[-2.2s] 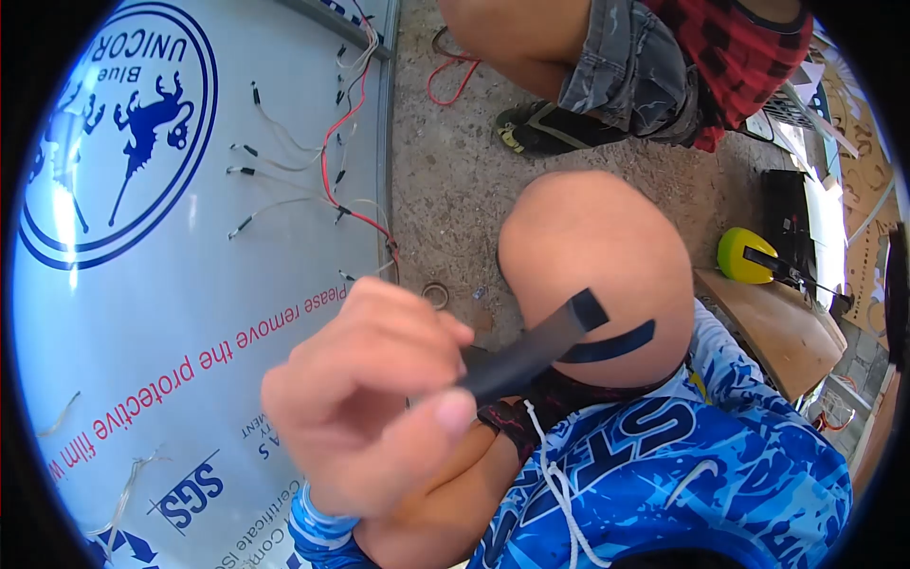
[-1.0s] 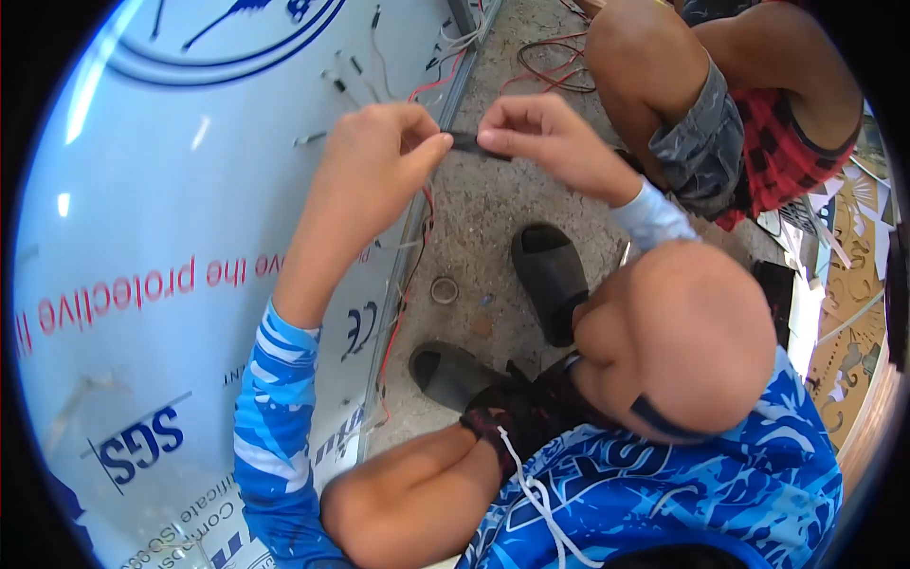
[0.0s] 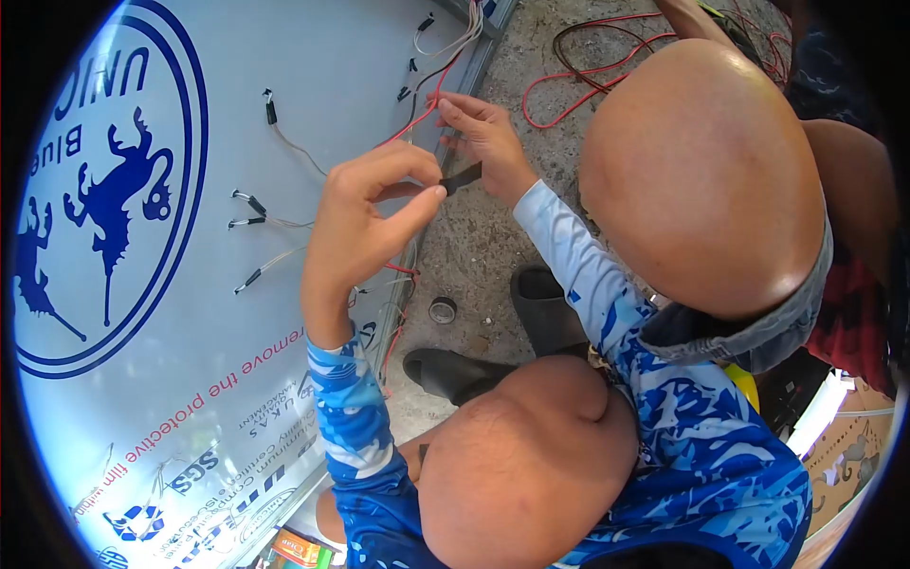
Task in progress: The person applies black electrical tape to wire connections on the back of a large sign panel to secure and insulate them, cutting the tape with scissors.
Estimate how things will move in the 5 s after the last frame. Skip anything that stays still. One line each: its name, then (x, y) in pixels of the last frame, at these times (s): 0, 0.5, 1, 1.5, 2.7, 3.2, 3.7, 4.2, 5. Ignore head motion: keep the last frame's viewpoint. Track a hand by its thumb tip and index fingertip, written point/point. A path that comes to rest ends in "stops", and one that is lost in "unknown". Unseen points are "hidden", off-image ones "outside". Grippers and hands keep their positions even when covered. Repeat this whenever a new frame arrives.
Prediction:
black electrical tape strip: (458, 179) (458, 142) (452, 130) (447, 121) (448, 115) (454, 125) (458, 127) (461, 124) (456, 119)
red and black cable: (432, 105) (443, 108) (448, 116) (452, 116) (453, 114) (457, 118) stops
left hand: (439, 192)/(432, 182) (445, 163)/(436, 154) (442, 128)/(438, 125) (441, 120)/(435, 120) (439, 116)/(442, 120) (450, 114)/(449, 126) (458, 113)/(460, 115) (447, 135)/(439, 122) (439, 140)/(433, 135)
right hand: (444, 102)/(432, 102) (448, 112)/(435, 115) (455, 117)/(442, 125) (455, 129)/(448, 121) (457, 132)/(454, 109) (457, 134)/(454, 100) (459, 135)/(456, 102) (455, 137)/(455, 97) (463, 120)/(478, 113)

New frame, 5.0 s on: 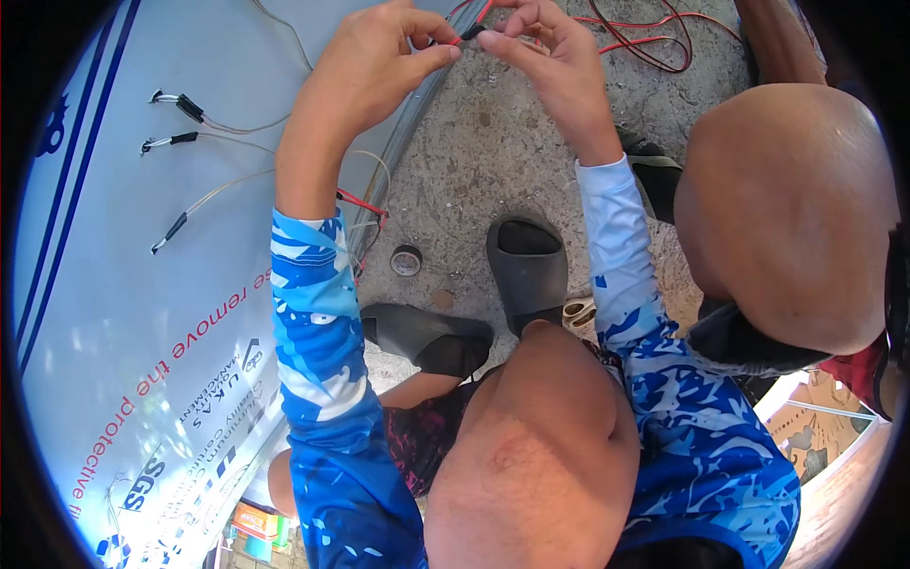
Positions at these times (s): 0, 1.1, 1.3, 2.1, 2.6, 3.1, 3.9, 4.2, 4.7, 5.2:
black electrical tape strip: (473, 31) (507, 72) (492, 49) (483, 28) (489, 41) (475, 36) (436, 5) stops
red and black cable: (471, 33) (493, 40) (493, 41) (492, 26) (502, 47) (482, 31) (455, 17) (455, 17) (459, 5) (462, 3)
left hand: (450, 50)/(440, 45) (489, 47)/(466, 56) (476, 52)/(463, 51) (474, 5)/(471, 34) (492, 9)/(477, 33) (469, 20)/(466, 21) (406, 2)/(405, 11) outside/(407, 3) stops
right hand: (483, 33)/(501, 29) (505, 46)/(493, 36) (499, 48)/(492, 41) (490, 47)/(494, 21) (487, 56)/(492, 38) (488, 50)/(487, 35) (460, 19)/(446, 14) (472, 14)/(448, 9) (471, 10)/(455, 2) (483, 13)/outside

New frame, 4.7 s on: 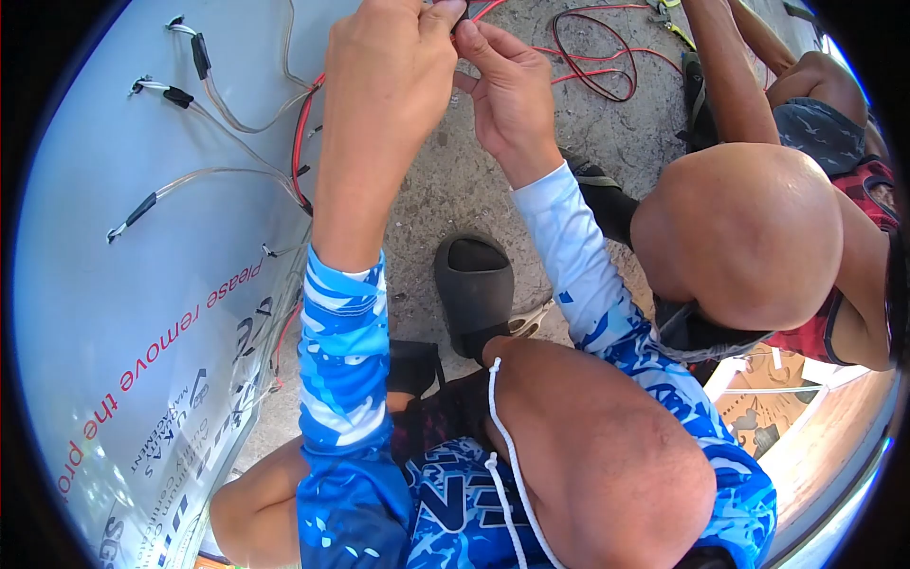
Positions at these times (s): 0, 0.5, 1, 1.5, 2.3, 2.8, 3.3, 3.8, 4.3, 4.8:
black electrical tape strip: (461, 17) (459, 16) (462, 24) (479, 65) (489, 63) (479, 55) (481, 44) (478, 27) (474, 33) (465, 40)
red and black cable: (471, 21) (477, 20) (473, 21) (469, 31) (482, 40) (478, 37) (493, 49) (498, 41) (487, 40) (481, 45)
left hand: outside/(435, 4) outside/(442, 1) (447, 8)/(443, 9) (467, 83)/(480, 59) (460, 45)/(462, 32) (457, 45)/(457, 32) (457, 55)/(463, 36) (474, 58)/(472, 44) (456, 17)/(459, 27) (451, 13)/(457, 22)
right hand: (471, 29)/(454, 19) (487, 33)/(467, 18) (490, 24)/(473, 19) (469, 26)/(461, 37) (490, 35)/(527, 16) (481, 35)/(503, 8) (484, 42)/(489, 24) (485, 44)/(481, 40) (483, 50)/(472, 32) (484, 45)/(466, 40)

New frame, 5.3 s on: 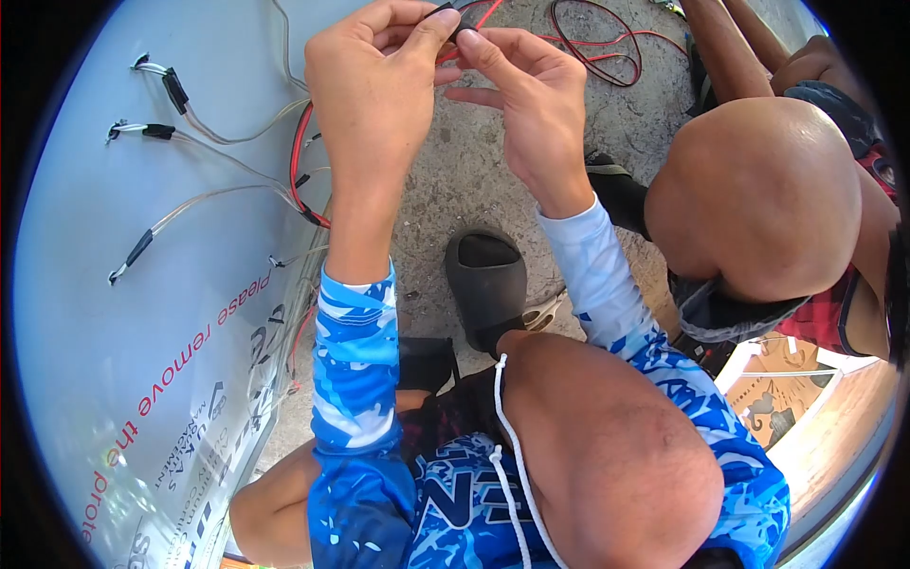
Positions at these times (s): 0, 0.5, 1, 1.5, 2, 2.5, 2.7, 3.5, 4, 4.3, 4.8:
black electrical tape strip: (461, 28) (456, 32) (462, 39) (455, 30) (476, 36) (459, 41) (464, 36) (446, 24) (438, 21) (450, 16) (452, 29)
red and black cable: (471, 31) (474, 31) (474, 35) (462, 26) (468, 31) (459, 34) (463, 32) (456, 28) (445, 28) (449, 19) (456, 28)
left hand: (440, 8)/(448, 18) (437, 9)/(445, 19) (448, 14)/(442, 11) (448, 20)/(438, 14) (474, 47)/(468, 34) (458, 59)/(451, 39) (444, 47)/(440, 31) (439, 53)/(439, 42) (436, 40)/(431, 21) (433, 32)/(429, 16) (447, 49)/(452, 38)
right hand: (468, 39)/(452, 37) (481, 38)/(460, 31) (484, 36)/(462, 32) (470, 30)/(457, 25) (515, 25)/(482, 26) (474, 42)/(468, 34) (474, 44)/(474, 22) (464, 28)/(452, 23) (455, 4)/(427, 17) (461, 18)/(445, 11) (463, 12)/(444, 11)

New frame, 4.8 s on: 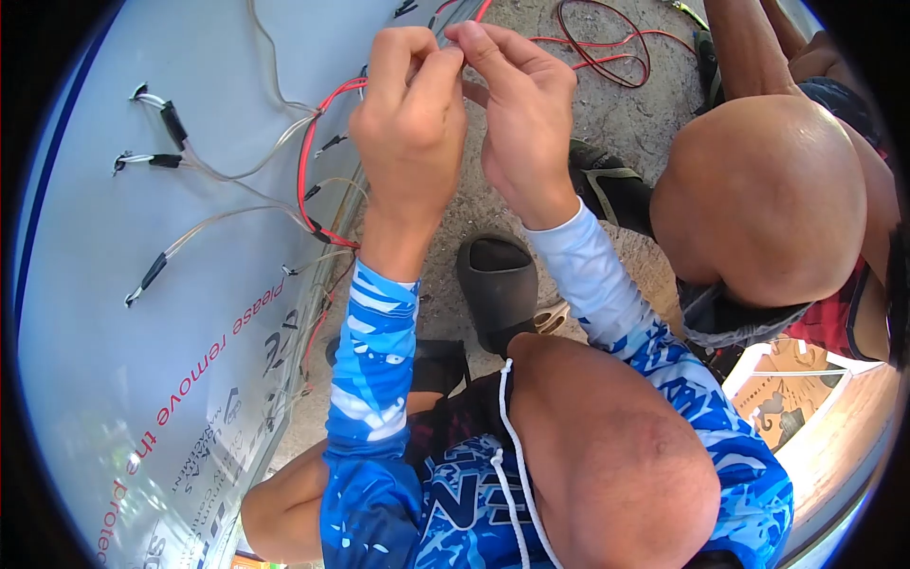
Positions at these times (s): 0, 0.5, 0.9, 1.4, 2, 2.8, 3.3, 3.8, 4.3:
black electrical tape strip: (458, 40) (449, 47) (443, 51) (437, 55) (439, 58) (435, 46) (435, 46) hidden hidden
black electrical tape strip: hidden hidden hidden hidden (549, 529) (522, 368) (479, 184) (448, 26) outside
red and black cable: (462, 37) (392, 67) (319, 110) (433, 56) (436, 56) (432, 45) (432, 45) (432, 45) (420, 55)
left hand: (454, 63)/(458, 52) (430, 163)/(435, 147) (520, 536)/(503, 486) (533, 557)/(498, 535) (534, 517)/(517, 511) outside (476, 272)/(458, 266) (405, 10)/(385, 21) (447, 8)/outside
right hand: (468, 25)/(449, 23) (452, 45)/(434, 53) (446, 42)/(426, 58) (454, 57)/(429, 61) (452, 57)/(441, 72) (465, 73)/(455, 72) (486, 166)/(470, 158) (493, 45)/(486, 32) (475, 23)/(464, 7)

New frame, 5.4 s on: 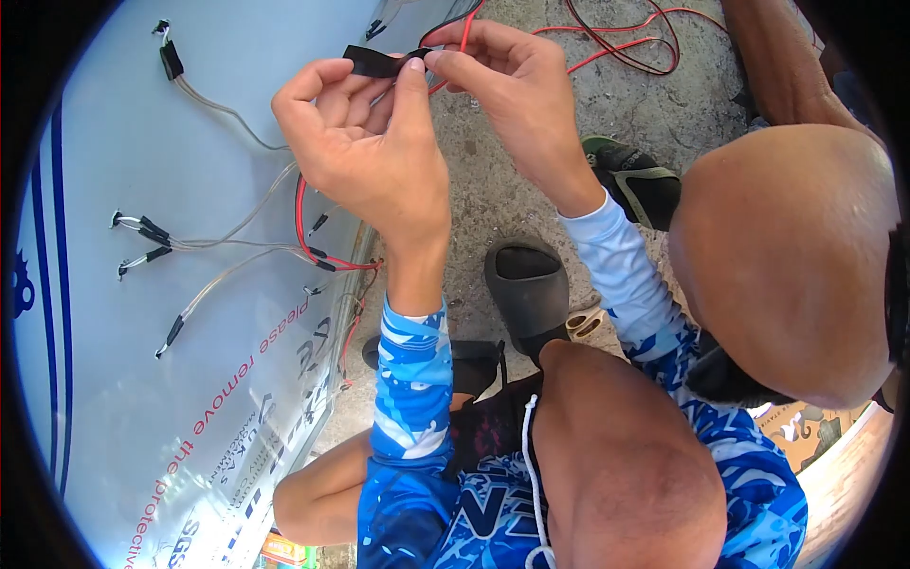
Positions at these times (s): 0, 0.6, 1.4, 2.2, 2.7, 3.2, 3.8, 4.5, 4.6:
black electrical tape strip: (387, 63) (382, 58) (375, 42) (365, 48) (363, 53) (362, 64) (366, 75) (378, 70) (422, 73)
red and black cable: (444, 81) (436, 79) (429, 67) (424, 65) (421, 70) (429, 73) (425, 83) (451, 75) (453, 73)
left hand: (414, 59)/(340, 60) (412, 63)/(333, 56) (377, 30)/(322, 20) (379, 30)/(309, 30) (365, 22)/(300, 25) (385, 47)/(326, 52) (377, 76)/(306, 99) (393, 55)/(334, 51) (397, 60)/(351, 48)
right hand: (435, 56)/(424, 42) (431, 53)/(424, 63) (426, 37)/(412, 47) (424, 32)/(406, 34) (415, 39)/(396, 35) (415, 44)/(398, 68) (405, 61)/(402, 83) (432, 54)/(420, 49) (437, 51)/(428, 43)

